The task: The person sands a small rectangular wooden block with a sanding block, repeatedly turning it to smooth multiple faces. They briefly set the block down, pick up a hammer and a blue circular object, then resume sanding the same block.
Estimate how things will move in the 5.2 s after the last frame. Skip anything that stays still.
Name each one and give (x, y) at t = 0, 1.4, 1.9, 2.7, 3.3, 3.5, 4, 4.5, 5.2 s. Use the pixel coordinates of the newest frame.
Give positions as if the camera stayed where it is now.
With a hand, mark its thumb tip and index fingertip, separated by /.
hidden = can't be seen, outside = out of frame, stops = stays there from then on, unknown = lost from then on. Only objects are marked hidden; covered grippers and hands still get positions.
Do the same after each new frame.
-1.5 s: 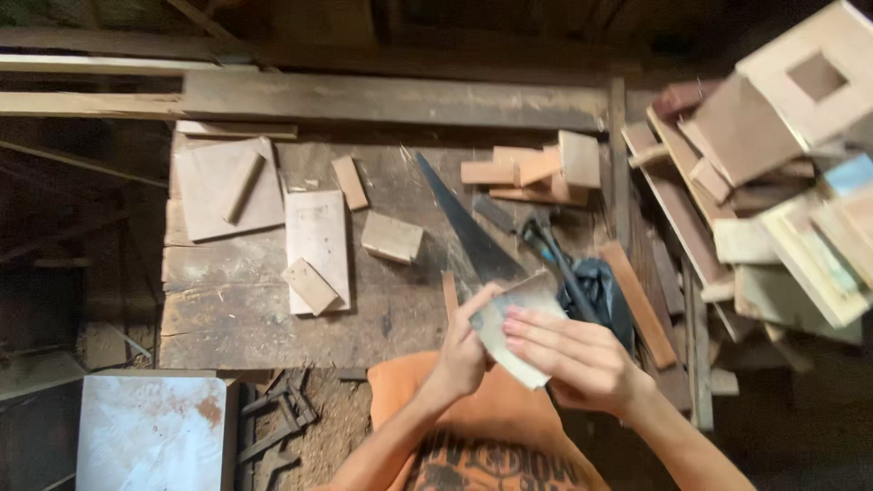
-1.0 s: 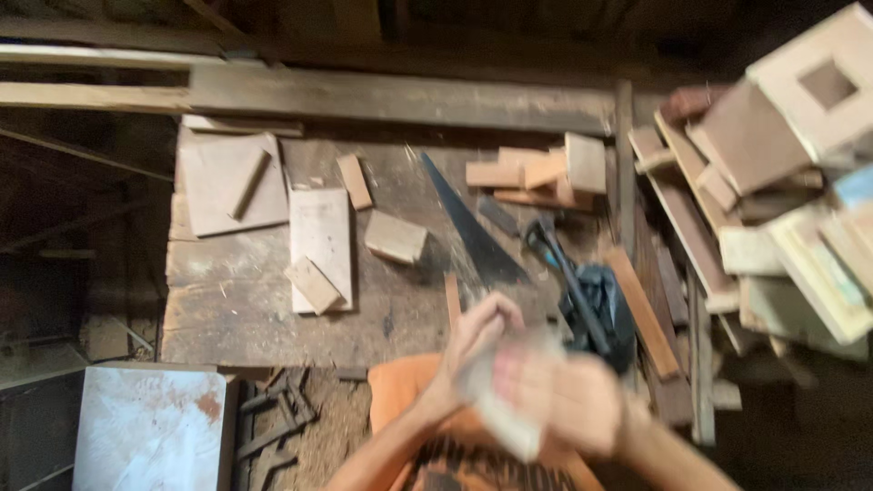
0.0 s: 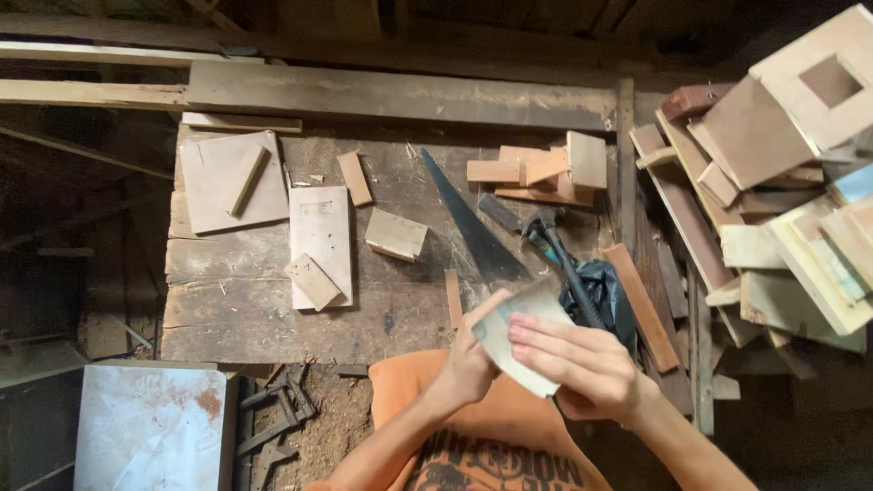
small rectangular wooden block: hidden hidden hidden hidden hidden (481, 351) (473, 345) (466, 327) (479, 314)
red sandpaper with pale backing: (518, 337) (519, 351) (517, 335) (518, 335) (490, 353) (606, 269) (540, 287) (505, 308) (470, 363)
left hand: (510, 326)/(524, 318) (493, 301)/(508, 306) (501, 319)/(512, 318) (488, 303)/(514, 313) (480, 312)/(504, 322) (490, 299)/(518, 327) (458, 279)/(493, 306) (459, 279)/(482, 300) (474, 285)/(497, 308)
right hand: (535, 373)/(514, 356) (545, 365)/(527, 354) (530, 378)/(515, 356) (533, 351)/(507, 336) (520, 340)/(505, 332) (599, 282)/(590, 269) (563, 321)/(555, 302) (531, 348)/(520, 325) (496, 374)/(478, 361)

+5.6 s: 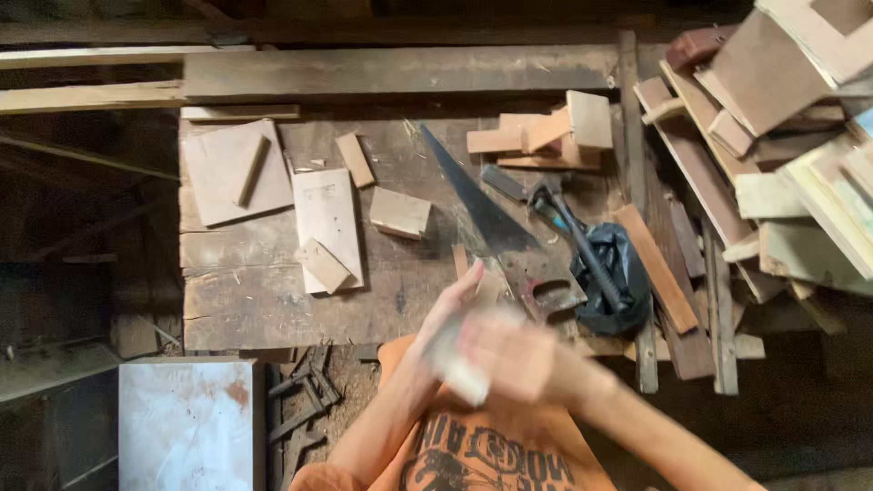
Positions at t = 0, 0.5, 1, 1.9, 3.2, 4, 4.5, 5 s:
small rectangular wooden block: (479, 299) (482, 302) (485, 306) hidden (501, 307) (464, 341) (427, 314) (391, 299)
red sandpaper with pale backing: (464, 355) (473, 354) (466, 374) (481, 331) (533, 319) (543, 265) (518, 272) (501, 265)
left hand: (482, 270)/(504, 304) (476, 275)/(501, 300) (482, 276)/(501, 308) (472, 276)/(496, 288) (499, 311)/(499, 279) (448, 313)/(473, 334) (443, 319)/(440, 304) (405, 304)/(399, 292)
right hand: (491, 352)/(476, 331) (494, 351)/(480, 329) (493, 368)/(476, 350) (510, 351)/(489, 340) (534, 309)/(534, 302) (546, 280)/(530, 273) (519, 277)/(519, 255) (500, 269)/(500, 245)

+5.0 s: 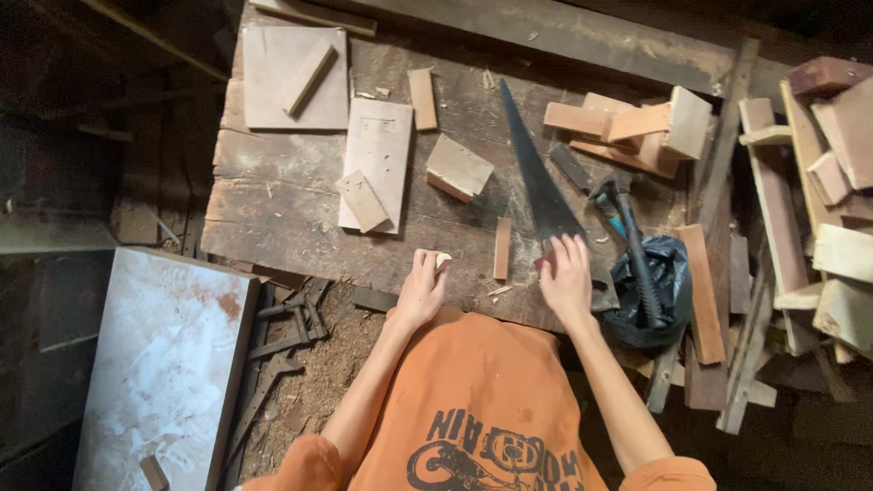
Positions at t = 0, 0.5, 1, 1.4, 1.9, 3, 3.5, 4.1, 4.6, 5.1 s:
small rectangular wooden block: (441, 263) (426, 261) (454, 242) (477, 238) (473, 236) (446, 237) stops
red sandpaper with pale backing: (548, 259) (563, 273) stops
black claw hammer: (634, 248) (634, 248) (644, 232) (652, 232) (644, 247) (633, 247) (597, 339) (604, 330) (608, 326) (610, 325)
chisel with blue and black handle: (606, 209) (606, 209) (606, 209) (606, 209) (604, 220) (602, 191) (552, 279) (480, 214) (467, 233) (474, 231)
left hand: (446, 271)/(444, 257) (433, 261)/(425, 250) (459, 246)/(455, 235) (484, 243)/(481, 230) (487, 234)/(478, 227) (569, 242)/(559, 206) (540, 294)/(560, 289) (505, 216)/(496, 217) (490, 217)/(484, 224) (495, 217)/(489, 225)
right hand: (548, 263)/(556, 239) (451, 234)/(447, 230) (630, 247)/(643, 230) (623, 235)/(646, 222) (606, 251)/(619, 246) (595, 239)/(589, 234) (557, 304)/(548, 309) (584, 300)/(581, 302) (582, 300)/(580, 309) (581, 298)/(579, 309)

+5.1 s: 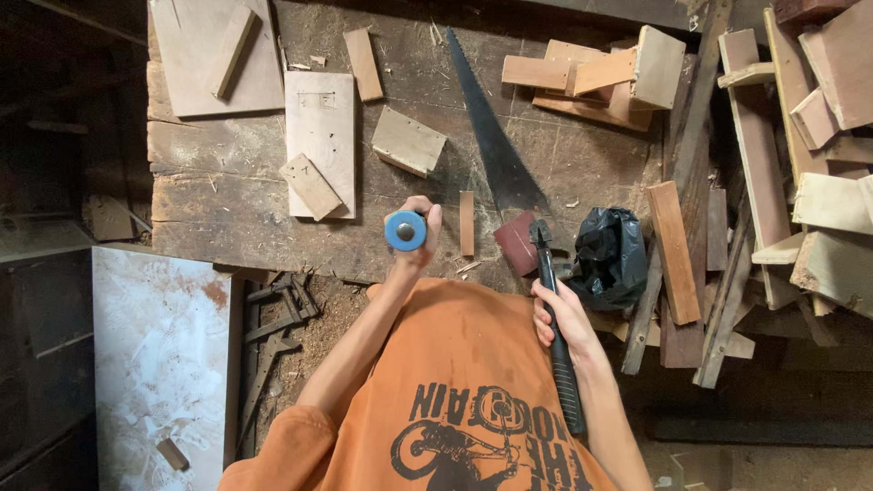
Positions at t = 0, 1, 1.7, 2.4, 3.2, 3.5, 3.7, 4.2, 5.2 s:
black claw hammer: (555, 325) (585, 284) (575, 291) (558, 284) (543, 287) (540, 285) (540, 285) (541, 286) (530, 259)
chisel with blue and black handle: (408, 232) (475, 225) (475, 227) (464, 232) (461, 231) (461, 235) (460, 235) (459, 237) (340, 250)
left hand: (437, 207)/(431, 216) (496, 216)/(480, 217) (490, 213)/(478, 218) (484, 220)/(469, 226) (477, 215)/(465, 226) (477, 220)/(465, 229) (476, 221)/(464, 230) (475, 223)/(462, 236) (350, 223)/(347, 235)
right hand: (537, 284)/(536, 294) (567, 279)/(578, 266) (558, 297)/(560, 302) (548, 286)/(547, 290) (533, 290)/(535, 293) (531, 292)/(533, 294) (531, 294)/(532, 296) (530, 299)/(532, 300) (514, 241)/(520, 246)

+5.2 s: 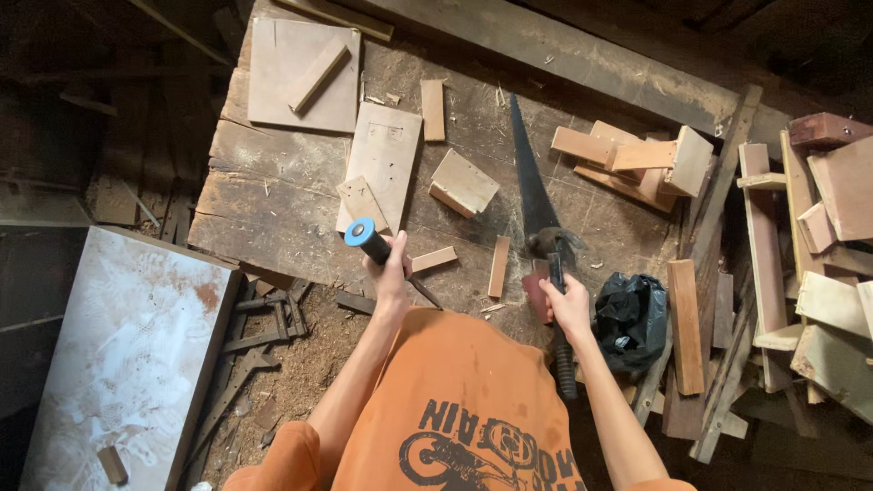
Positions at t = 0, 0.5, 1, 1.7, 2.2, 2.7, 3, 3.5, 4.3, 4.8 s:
black claw hammer: (559, 300) (564, 290) (555, 279) (558, 285) (571, 297) (603, 304) (611, 336) (590, 362) (585, 344) (601, 299)
chisel with blue and black handle: (386, 259) (367, 263) (368, 268) (445, 269) (517, 319) (518, 298) (515, 298) (512, 293) (508, 282) (554, 298)
left hand: (403, 234)/(397, 246) (370, 231)/(371, 247) (371, 235)/(369, 251) (481, 267)/(467, 275) (534, 329)/(532, 316) (537, 302)/(530, 294) (534, 293)/(527, 287) (530, 287)/(522, 281) (531, 271)/(520, 271) (568, 319)/(564, 293)
right hand: (543, 282)/(547, 287) (553, 279)/(568, 270) (469, 268)/(471, 239) (550, 275)/(568, 258) (560, 275)/(574, 274) (593, 306)/(595, 302) (596, 344)/(593, 347) (568, 360)/(576, 349) (552, 352)/(570, 332) (549, 316)/(564, 292)

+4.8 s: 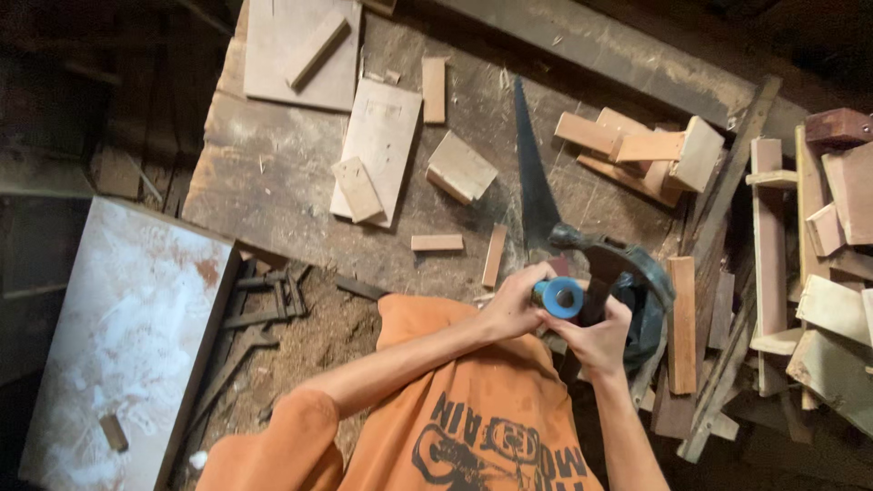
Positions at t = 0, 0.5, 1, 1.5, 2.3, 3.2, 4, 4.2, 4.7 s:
small rectangular wooden block: (436, 243) (455, 254) (461, 251) (463, 244) (462, 250) hidden (441, 243) stops
black claw hammer: (596, 297) (625, 289) (585, 276) (552, 256) (553, 255) (557, 268) (600, 293) (600, 296) (600, 327)
chisel with blue and black handle: (548, 295) (564, 279) (538, 270) (508, 253) (505, 250) (506, 254) (530, 259) stops
left hand: (562, 316)/(559, 289) (444, 251)/(451, 237) (448, 253)/(453, 245) (456, 252)/(460, 240) (456, 259)/(466, 234) (478, 270)/(483, 221) (532, 270)/(532, 254) stops
right hand: (543, 312)/(559, 288) (565, 288)/(584, 278) (531, 282)/(547, 267) (509, 268)/(517, 251) (506, 261)/(517, 248) (511, 272)/(523, 262) (584, 305)/(588, 285) (589, 305)/(591, 287) (590, 342)/(586, 346)

